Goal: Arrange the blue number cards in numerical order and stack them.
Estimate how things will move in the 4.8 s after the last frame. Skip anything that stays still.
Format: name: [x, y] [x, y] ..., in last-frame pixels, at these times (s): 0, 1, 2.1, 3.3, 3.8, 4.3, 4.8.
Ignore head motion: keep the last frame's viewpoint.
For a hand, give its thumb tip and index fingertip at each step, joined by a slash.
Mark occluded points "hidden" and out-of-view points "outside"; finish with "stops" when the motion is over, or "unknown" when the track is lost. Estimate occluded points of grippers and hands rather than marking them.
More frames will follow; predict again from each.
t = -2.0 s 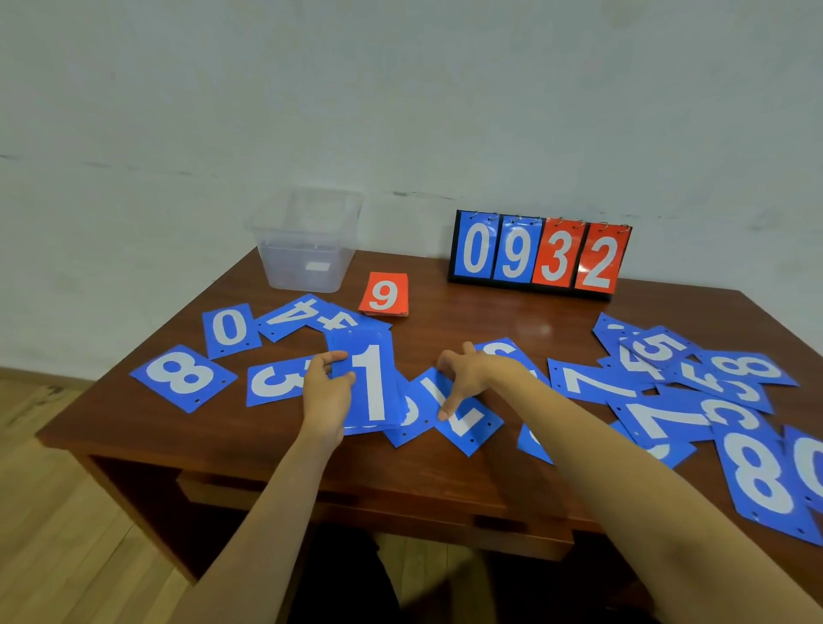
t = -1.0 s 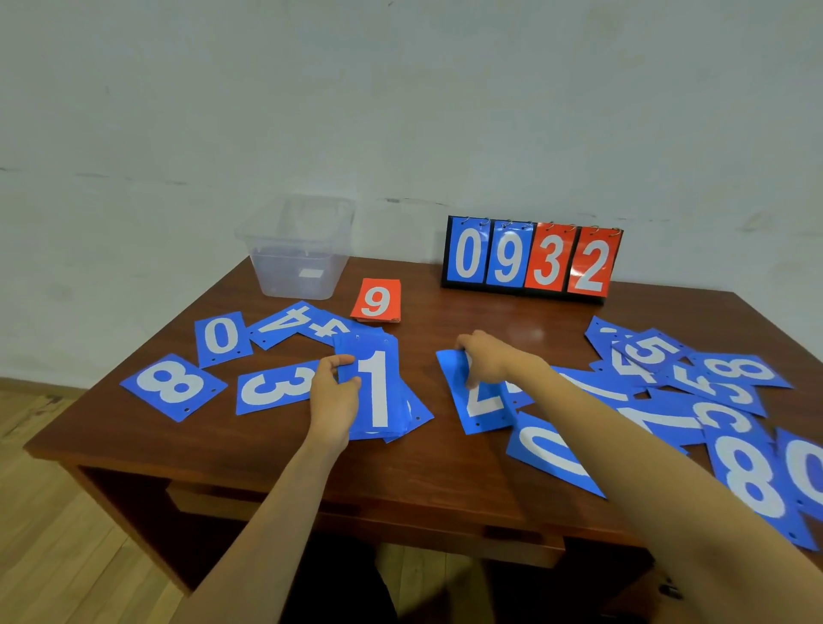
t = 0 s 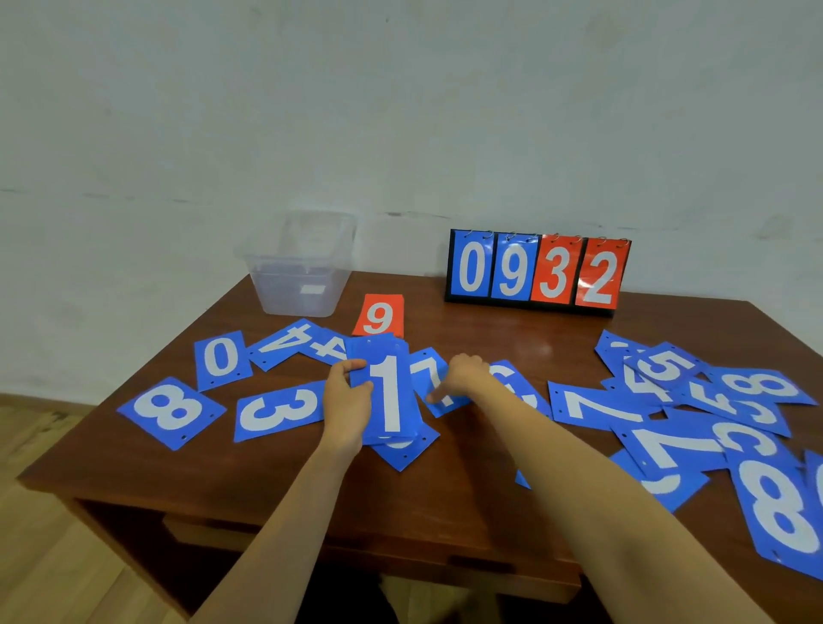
stack of blue number cards: [385, 390] [360, 382] [316, 408] [300, 376] [296, 379] [359, 387] [369, 386]
blue 7 card: [435, 382] [413, 326] hidden hidden hidden hidden hidden
blue 8 card: [405, 440] [405, 440] [393, 401] hidden hidden hidden hidden
blue 4 card with 3 on the back: [331, 347] [331, 347] [331, 347] [333, 345] [353, 362] [411, 303] [370, 385]
left hand: [368, 375]/[362, 359] [343, 373]/[337, 354] [293, 407]/[287, 385] [275, 375]/[278, 362] [267, 380]/[272, 362] [334, 373]/[333, 362] [352, 365]/[347, 362]
right hand: [423, 400]/[455, 370] [426, 335]/[430, 327] [414, 392]/[415, 385] [333, 348]/[341, 336] [364, 377]/[367, 369] [457, 314]/[443, 306] [402, 366]/[382, 360]

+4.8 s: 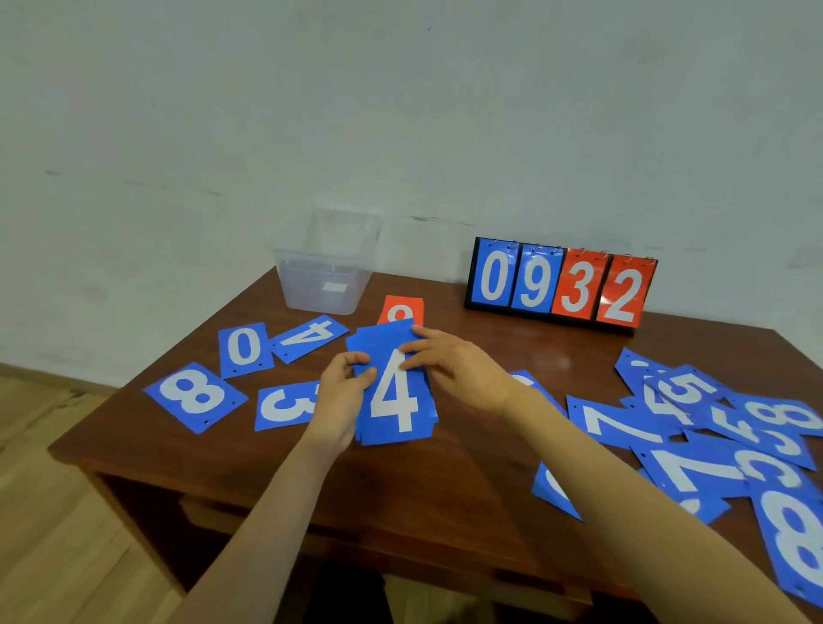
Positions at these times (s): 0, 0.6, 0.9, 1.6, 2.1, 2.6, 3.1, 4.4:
stack of blue number cards: [391, 386] [272, 379] [272, 371] [284, 371] [284, 371] [285, 369] [318, 374] [270, 397]
blue 4 card: [307, 338] [309, 335] [308, 341] [329, 343] [333, 349] [346, 359] [368, 309] hidden
blue 3 card: [292, 405] [292, 405] [292, 405] [292, 405] [292, 405] [292, 405] hidden [334, 378]
left hand: [376, 364]/[371, 361] [248, 371]/[245, 359] [250, 361]/[243, 351] [263, 356]/[255, 348] [266, 356]/[257, 347] [265, 356]/[257, 345] [298, 360]/[300, 344] [245, 394]/[250, 373]
right hand: [425, 368]/[405, 361] [319, 351]/[315, 323] [311, 346]/[289, 324] [333, 367]/[342, 342] [315, 355]/[318, 331] [333, 356]/[345, 341] [388, 307]/[390, 301] [356, 368]/[357, 358]

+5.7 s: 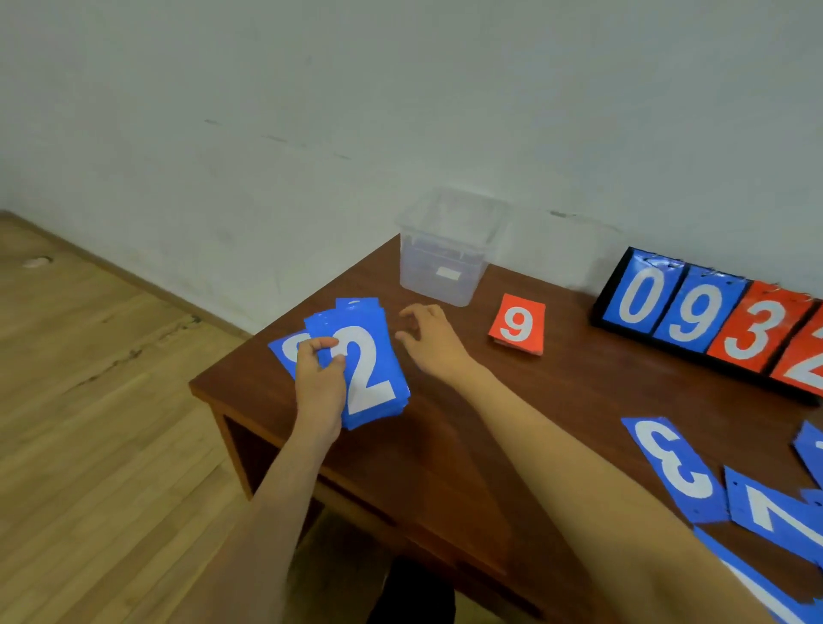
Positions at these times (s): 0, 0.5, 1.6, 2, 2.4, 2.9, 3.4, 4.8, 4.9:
stack of blue number cards: [363, 367] [334, 364] [459, 399] [450, 393] [443, 390] [422, 386] [446, 394] [443, 392] [431, 388]
blue 0 card: [358, 305] [382, 320] [519, 418] [505, 413] [500, 403] [507, 400] [564, 432] [467, 382] [440, 384]
left hand: [336, 353]/[335, 343] [311, 350]/[310, 340] [441, 376]/[437, 362] [432, 369]/[428, 357] [426, 368]/[421, 356] [405, 364]/[401, 352] [428, 371]/[424, 358] [429, 362]/[420, 360] [417, 365]/[408, 360]
right hand: [397, 331]/[398, 312] [384, 342]/[384, 326] [544, 450]/[513, 407] [496, 426]/[490, 395] [495, 389]/[491, 373] [475, 386]/[476, 374] [528, 393]/[551, 376] [479, 368]/[490, 364] [450, 371]/[465, 369]

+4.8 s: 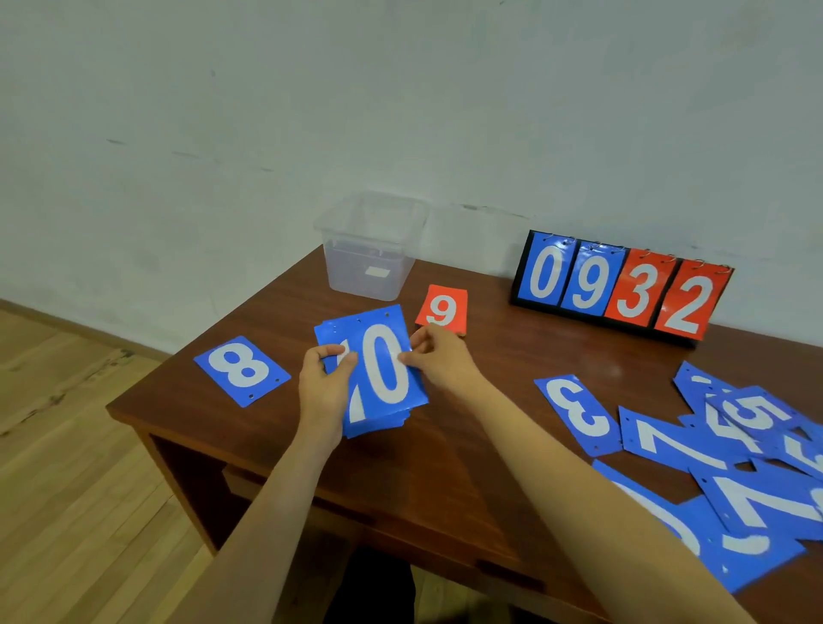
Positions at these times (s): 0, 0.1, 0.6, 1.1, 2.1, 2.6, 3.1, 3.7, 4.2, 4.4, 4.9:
stack of blue number cards: [368, 377] [355, 375] [231, 386] [232, 392] [393, 394] [429, 391] [477, 400] [494, 377] [492, 381] [493, 380] [499, 379]
blue 0 card: [385, 363] [360, 368] hidden hidden hidden hidden hidden hidden hidden hidden hidden
blue 8 card with 7 on the back: [240, 369] [240, 369] [274, 374] [311, 366] [468, 403] [516, 312] [508, 394] hidden hidden hidden hidden
left hand: [352, 351]/[342, 350] [341, 355]/[330, 351] [203, 386]/[196, 366] [202, 389]/[198, 370] [368, 377]/[367, 361] [413, 372]/[406, 357] [477, 376]/[463, 372] [475, 383]/[463, 358] [489, 390]/[463, 333] [502, 396]/[463, 337] [500, 395]/[471, 349]
right hand: [401, 351]/[411, 346] [374, 357]/[388, 354] [264, 358]/[286, 369] [315, 380]/[330, 347] [481, 412]/[486, 380] [556, 328]/[543, 321] [519, 385]/[525, 362] [502, 379]/[547, 330] [501, 379]/[512, 329] [503, 375]/[519, 323] [512, 386]/[543, 328]

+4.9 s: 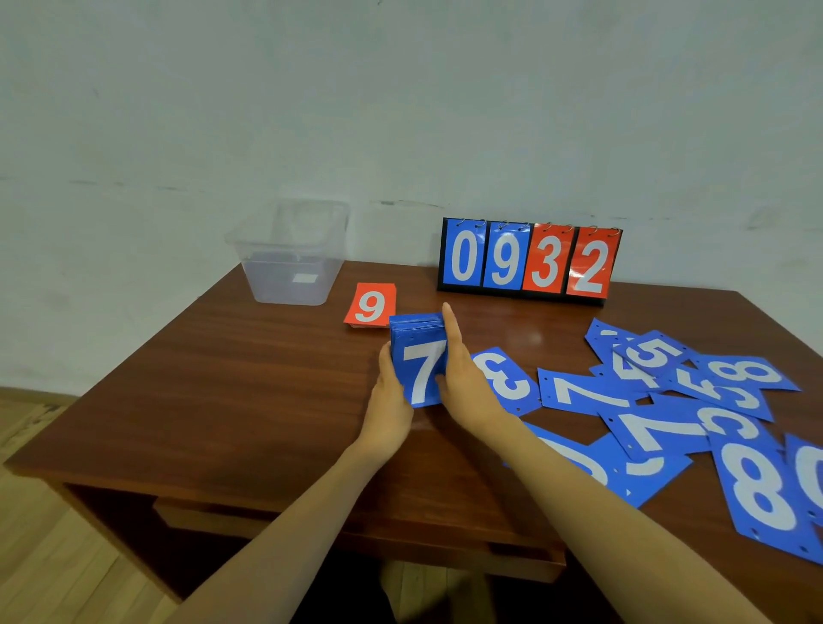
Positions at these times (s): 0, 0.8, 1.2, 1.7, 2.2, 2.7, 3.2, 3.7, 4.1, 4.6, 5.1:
stack of blue number cards: [420, 360] [437, 363] [425, 371] [419, 378] [467, 380] [503, 393] [472, 399] [456, 413] [514, 405] [506, 381] [498, 384]
blue 3 card: [505, 380] [500, 375] [493, 377] [485, 353] [480, 376] hidden hidden hidden hidden hidden hidden
blue 0 card with 1 on the back: [571, 463] [571, 463] [571, 463] [571, 463] [571, 463] [563, 466] [562, 465] [536, 387] [542, 398] hidden hidden
blue 7 card: [583, 392] [583, 392] [583, 392] [583, 392] [583, 392] [583, 392] [583, 392] [583, 392] [578, 393] [572, 393] [566, 387]
left hand: [423, 376]/[392, 336] [423, 383]/[425, 355] [414, 388]/[414, 362] [408, 393]/[408, 366] [448, 382]/[455, 365] [485, 397]/[487, 379] [458, 399]/[449, 382] [442, 414]/[433, 394] [501, 390]/[499, 384] [483, 384]/[487, 365] [478, 382]/[476, 366]
right hand: [434, 366]/[450, 306] [487, 384]/[501, 380] [493, 379]/[491, 369] [495, 357]/[486, 348] [514, 379]/[501, 380] [551, 451]/[563, 407] [548, 463]/[556, 439] [563, 377]/[549, 373] [557, 410]/[546, 402] [582, 395]/[572, 359] [565, 374]/[568, 358]

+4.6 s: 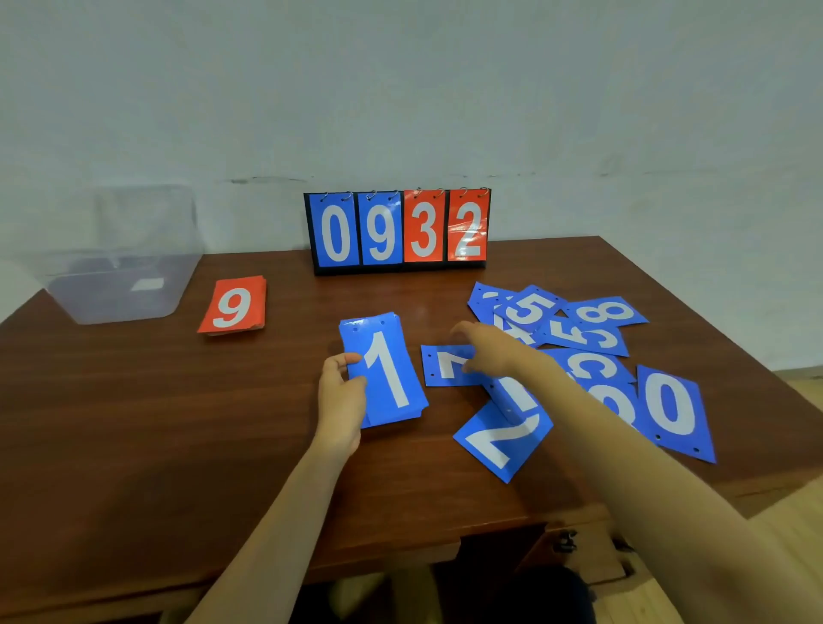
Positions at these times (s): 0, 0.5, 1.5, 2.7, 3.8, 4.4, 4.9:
stack of blue number cards: [383, 369] [374, 375] [457, 397] [396, 392] [414, 389] [397, 404] [405, 389]
blue 7 card: [457, 365] [450, 360] [454, 395] hidden hidden hidden hidden
blue 7 card with 6 on the back: [514, 392] [514, 392] [514, 392] [486, 377] hidden hidden hidden
blue 2 card: [503, 437] [503, 437] [503, 437] [503, 437] [502, 434] [489, 357] [408, 379]
left hand: [359, 378]/[361, 357] [351, 378]/[348, 360] [437, 392]/[435, 377] [376, 384]/[370, 370] [390, 379]/[386, 367] [374, 394]/[370, 380] [392, 384]/[385, 371]
right hand: [463, 366]/[452, 330] [445, 348]/[447, 331] [493, 364]/[511, 354] [495, 323]/[475, 307] [468, 448]/[481, 406] [494, 339]/[492, 329] [422, 429]/[411, 421]

